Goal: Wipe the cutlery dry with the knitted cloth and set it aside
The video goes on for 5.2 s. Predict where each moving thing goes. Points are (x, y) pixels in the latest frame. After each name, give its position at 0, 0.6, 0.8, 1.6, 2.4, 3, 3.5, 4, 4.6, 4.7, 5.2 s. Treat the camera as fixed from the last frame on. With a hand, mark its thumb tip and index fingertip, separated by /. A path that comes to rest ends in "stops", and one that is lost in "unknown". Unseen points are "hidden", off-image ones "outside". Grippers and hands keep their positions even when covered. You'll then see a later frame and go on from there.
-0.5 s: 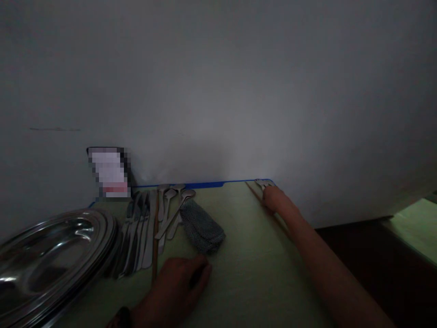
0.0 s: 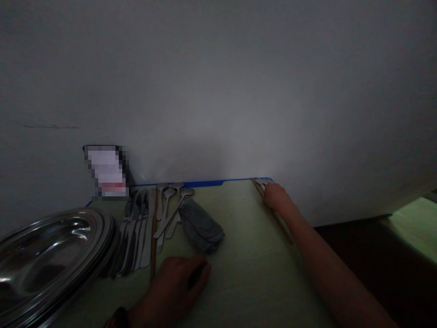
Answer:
wooden chopstick: (154, 236) (154, 236) (154, 236) (151, 243) (162, 241) (196, 215) (195, 213) (189, 214) (197, 220) (199, 217) (206, 212)
grey knitted cloth: (201, 227) (201, 227) (201, 227) (195, 226) (203, 210) (222, 200) (217, 203) (214, 207) (210, 210) (209, 210) (215, 202)
left hand: (207, 266)/(200, 285) (207, 268)/(205, 281) (197, 259)/(201, 259) (154, 281)/(145, 305) (159, 270)/(151, 293) (196, 241)/(192, 249) (199, 234)/(195, 243) (191, 235)/(191, 243) (199, 238)/(196, 251) (200, 240)/(197, 250) (198, 232)/(201, 237)
right hand: (267, 193)/(263, 192) (249, 196)/(249, 196) (210, 214)/(213, 207) (201, 224)/(202, 215) (212, 212)/(207, 209) (225, 190)/(216, 203) (221, 203)/(212, 201) (220, 203)/(217, 206) (224, 195)/(220, 198) (220, 194)/(218, 194) (227, 198)/(223, 198)

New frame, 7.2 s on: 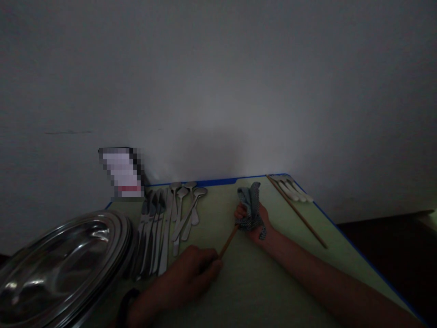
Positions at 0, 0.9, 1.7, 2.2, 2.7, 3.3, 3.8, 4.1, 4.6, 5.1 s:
wooden chopstick: (231, 238) (233, 241) (237, 208) (231, 206) (233, 218) (233, 243) (222, 242) (222, 252) (224, 259) (225, 264)
grey knitted cloth: (250, 207) (245, 208) (230, 208) (221, 219) (227, 212) (238, 202) (231, 205) (228, 207) (224, 215) (229, 219)
left hand: (223, 262)/(214, 284) (226, 266)/(223, 279) (220, 251)/(219, 270) (221, 255)/(216, 266) (224, 259)/(216, 278) (226, 282)/(225, 293) (220, 258)/(225, 250) (223, 263)/(235, 241) (225, 265)/(232, 236) (223, 275)/(235, 240)
right hand: (251, 189)/(250, 206) (252, 187)/(241, 202) (220, 214)/(229, 204) (215, 222)/(216, 215) (220, 215)/(222, 207) (236, 194)/(232, 200) (229, 200)/(229, 198) (226, 204)/(224, 200) (229, 202)/(227, 199) (238, 194)/(230, 197)

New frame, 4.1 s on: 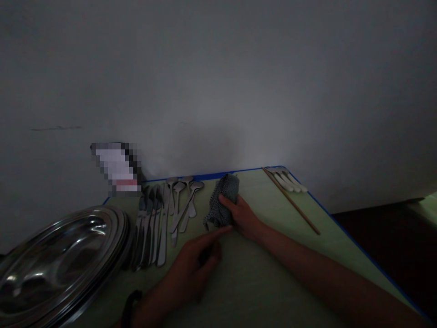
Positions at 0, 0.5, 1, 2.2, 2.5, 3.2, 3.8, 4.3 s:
wooden chopstick: (216, 242) (218, 249) (219, 253) stops
grey knitted cloth: (222, 200) (218, 208) (224, 211) stops
left hand: (218, 252)/(229, 231) (219, 254)/(227, 227) (218, 263)/(229, 230) (217, 266)/(230, 233) stops
right hand: (220, 196)/(219, 193) (223, 195)/(221, 192) (232, 187)/(224, 190) (226, 191)/(220, 191) stops

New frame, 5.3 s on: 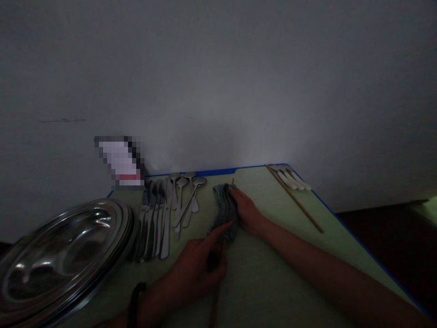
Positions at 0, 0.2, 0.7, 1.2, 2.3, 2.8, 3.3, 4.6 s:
wooden chopstick: (223, 248) (223, 248) (223, 248) (223, 248) (219, 246) (228, 236) (231, 218) (226, 222)
grey knitted cloth: (225, 209) (225, 209) (225, 209) (225, 209) (229, 203) (239, 201) (238, 185) hidden
left hand: (220, 263)/(232, 226) (221, 261)/(232, 226) (219, 262)/(233, 227) (220, 262)/(234, 226) (216, 262)/(229, 220) (225, 259)/(233, 256) (226, 273)/(231, 249) (224, 253)/(231, 236)
right hand: (228, 188)/(221, 186) (228, 188)/(222, 186) (229, 188)/(222, 186) (228, 188)/(223, 186) (236, 184)/(230, 183) (242, 178)/(239, 184) (242, 165)/(241, 176) unknown

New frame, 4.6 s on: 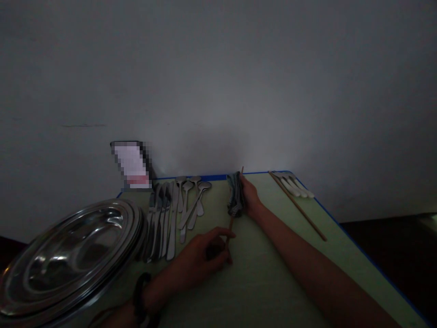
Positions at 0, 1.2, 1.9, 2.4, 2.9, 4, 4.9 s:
grey knitted cloth: hidden (241, 195) (242, 195) (241, 195) (241, 196) (234, 201) (227, 199)
left hand: (229, 255)/(236, 239) (222, 260)/(232, 259) (222, 261)/(233, 259) (223, 261)/(233, 260) (222, 261)/(233, 259) (227, 258)/(235, 257) (229, 248)/(234, 241)

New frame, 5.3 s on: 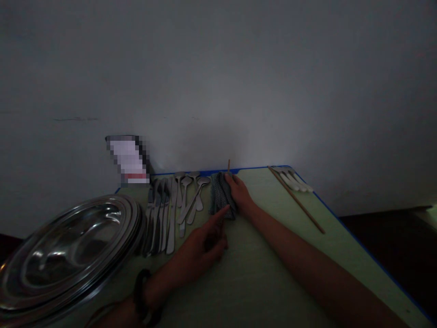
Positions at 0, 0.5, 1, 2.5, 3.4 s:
right hand: (225, 174)/(222, 177) (218, 183)/(216, 179) (216, 182)/(216, 178) (221, 178)/(220, 179) (229, 175)/(223, 179)

